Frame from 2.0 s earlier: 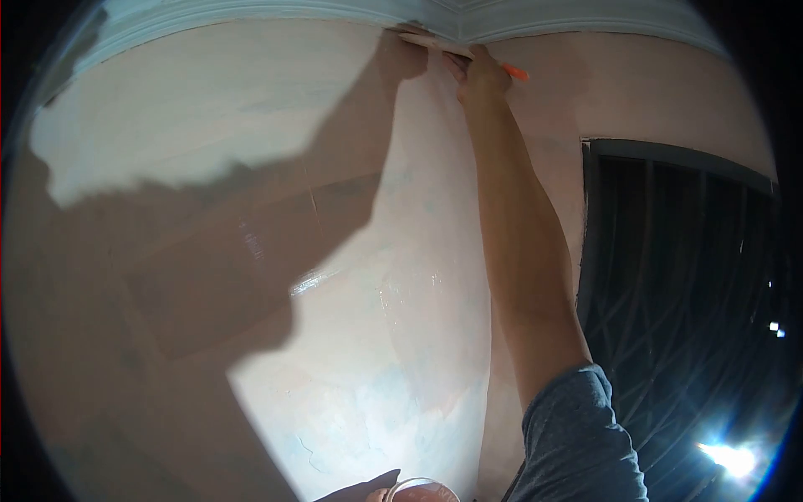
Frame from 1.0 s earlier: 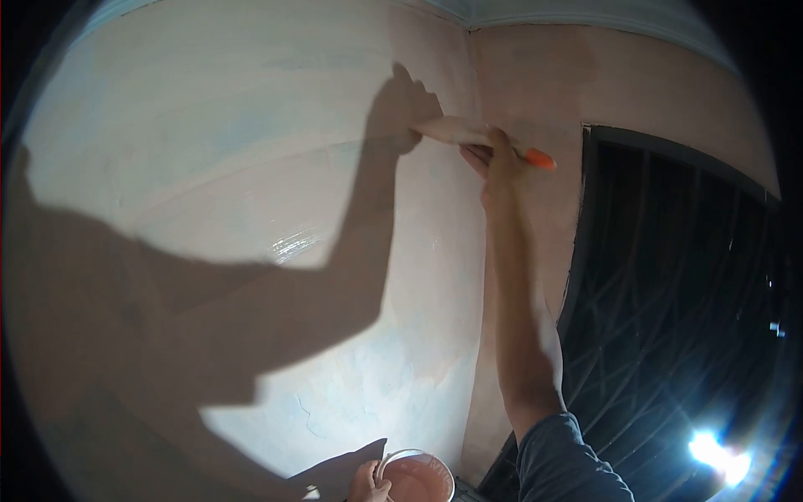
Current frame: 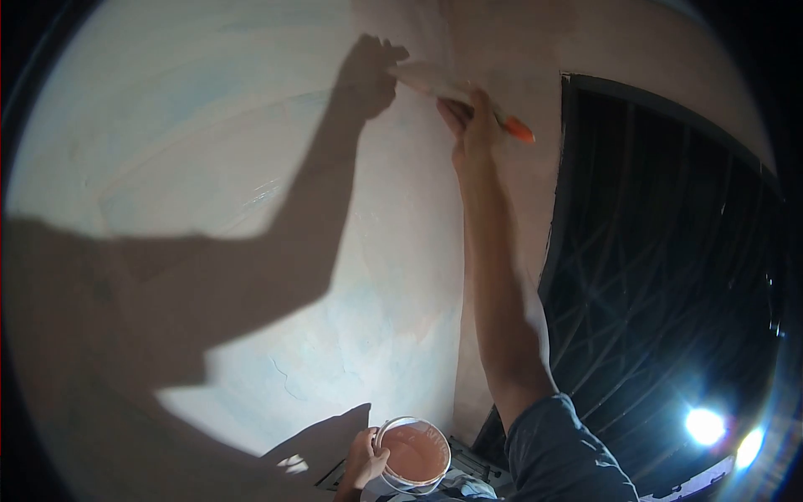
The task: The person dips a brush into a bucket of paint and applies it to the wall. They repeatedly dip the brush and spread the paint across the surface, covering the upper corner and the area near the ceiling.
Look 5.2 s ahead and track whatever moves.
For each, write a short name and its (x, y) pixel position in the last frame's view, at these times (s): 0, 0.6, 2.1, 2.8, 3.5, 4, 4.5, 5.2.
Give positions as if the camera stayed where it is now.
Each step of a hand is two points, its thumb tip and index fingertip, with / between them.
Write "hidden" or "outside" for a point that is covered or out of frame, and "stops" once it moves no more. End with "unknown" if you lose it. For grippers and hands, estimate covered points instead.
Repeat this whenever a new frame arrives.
wide paintbrush with orange-tipped handle: (457, 94) (479, 215) (484, 317) (491, 228) (470, 327) (446, 319) (448, 313) (459, 366)
right hand: (473, 90)/(468, 90) (492, 213)/(487, 210) (490, 316)/(489, 314) (504, 228)/(502, 223) (487, 329)/(483, 325) (464, 325)/(461, 321) (456, 307)/(461, 306) (466, 364)/(466, 363)

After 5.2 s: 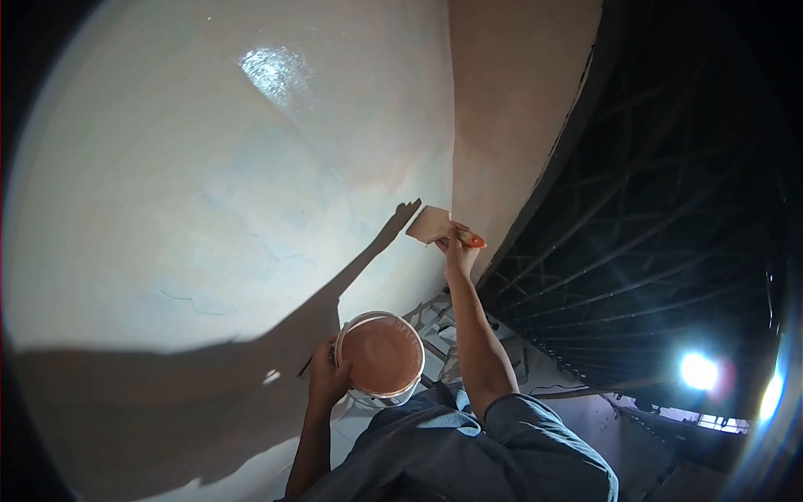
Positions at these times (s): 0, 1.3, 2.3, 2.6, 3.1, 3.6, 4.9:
wide paintbrush with orange-tipped handle: (443, 228) (463, 286) (385, 340) (387, 339) (394, 335) (388, 332) (415, 334)
right hand: (452, 226)/(452, 223) (481, 285)/(480, 282) (373, 337)/(376, 334) (378, 339)/(384, 340) (389, 339)/(391, 331) (375, 332)/(383, 330) (424, 332)/(422, 327)

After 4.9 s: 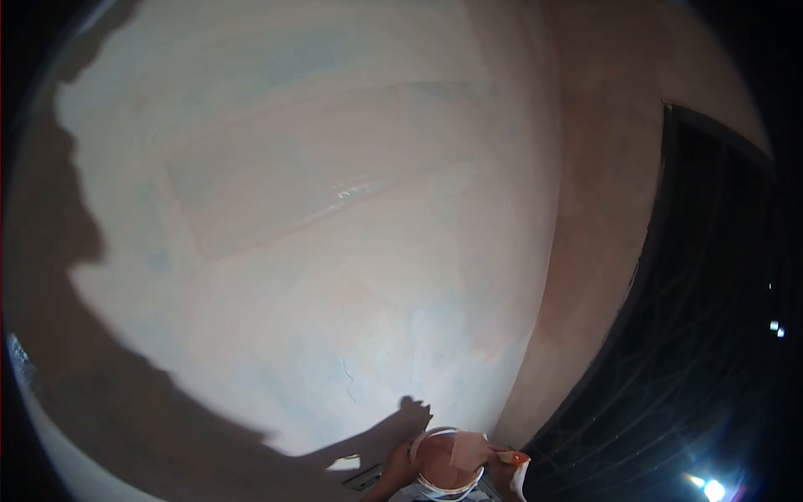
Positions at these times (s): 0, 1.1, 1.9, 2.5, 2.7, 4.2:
wide paintbrush with orange-tipped handle: (483, 454) (489, 454) (511, 348) (490, 343) (504, 283) (500, 356)
right hand: (492, 453)/(490, 451) (499, 456)/(497, 452) (541, 361)/(536, 346) (512, 347)/(507, 338) (529, 299)/(524, 287) (517, 359)/(513, 355)

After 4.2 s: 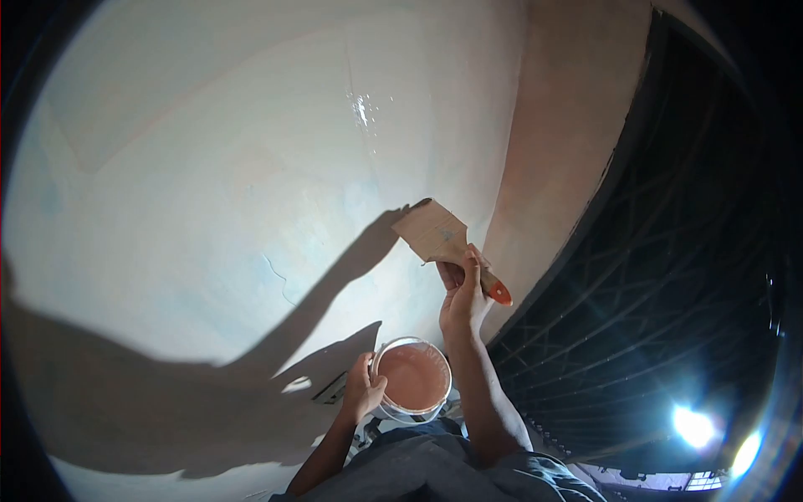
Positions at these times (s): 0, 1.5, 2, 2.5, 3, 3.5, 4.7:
wide paintbrush with orange-tipped handle: (452, 246) (472, 237) (522, 115) (484, 253) (532, 105) (498, 223) (534, 115)
right hand: (473, 250)/(468, 244) (482, 235)/(482, 234) (545, 117)/(538, 112) (494, 247)/(492, 245) (549, 105)/(542, 101) (506, 221)/(503, 220) (551, 118)/(546, 111)

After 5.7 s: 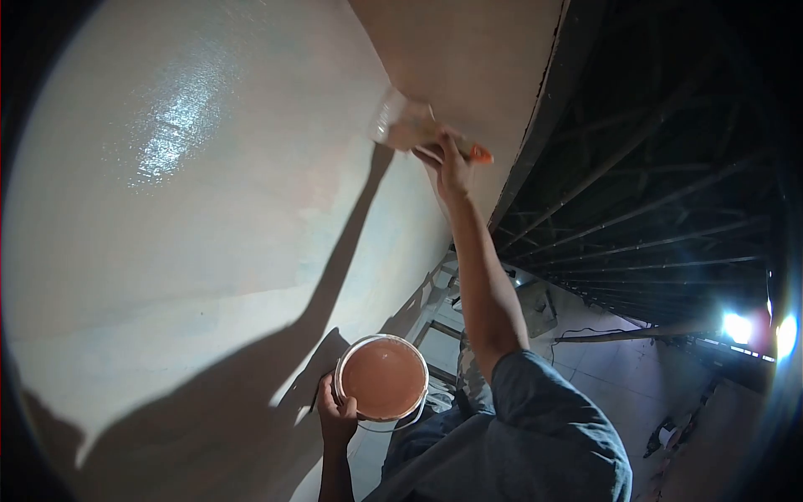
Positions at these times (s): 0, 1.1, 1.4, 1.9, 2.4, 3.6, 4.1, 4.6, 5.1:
wide paintbrush with orange-tipped handle: (427, 133) (444, 188) (409, 106) (433, 183) (339, 144) (270, 183) (399, 276) (72, 315) (366, 281)
small white bucket of pink paint: (381, 379) (382, 380) (380, 384) (381, 389) (380, 396) stops
left hand: (347, 402)/(339, 376) (350, 398)/(340, 376) (347, 402)/(338, 379) (351, 406)/(337, 383) (350, 413)/(337, 392) stops
right hand: (442, 131)/(437, 126) (451, 184)/(450, 181) (418, 95)/(421, 88) (445, 180)/(442, 173) (349, 122)/(355, 114) (302, 168)/(322, 126) (412, 275)/(414, 267) (51, 362)/(77, 249) (385, 283)/(396, 263)

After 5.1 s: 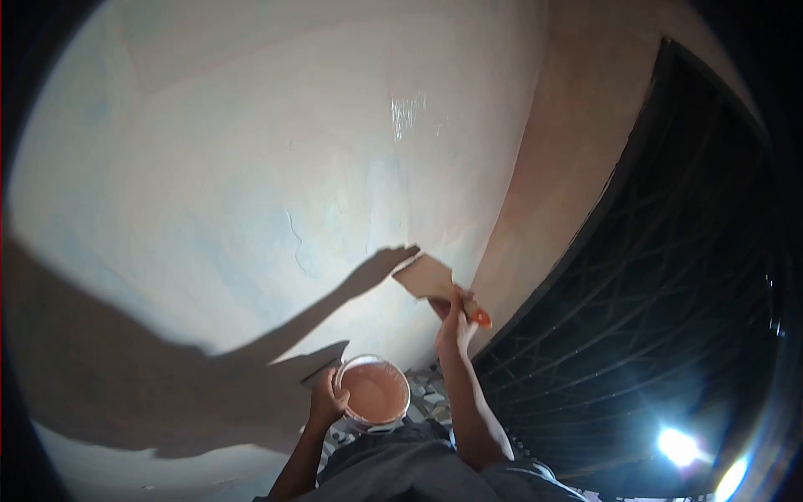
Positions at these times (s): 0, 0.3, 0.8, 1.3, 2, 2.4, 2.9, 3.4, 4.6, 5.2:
wide paintbrush with orange-tipped handle: (439, 286) (467, 162) (434, 198) (463, 78) (476, 159) (450, 257) (499, 168) (456, 294) (490, 335) (488, 331)
right hand: (454, 289)/(460, 286) (500, 178)/(497, 175) (454, 207)/(450, 205) (497, 80)/(490, 81) (500, 167)/(496, 165) (465, 260)/(467, 257) (516, 169)/(520, 165) (464, 290)/(464, 289) (502, 339)/(501, 337) (498, 333)/(501, 331)

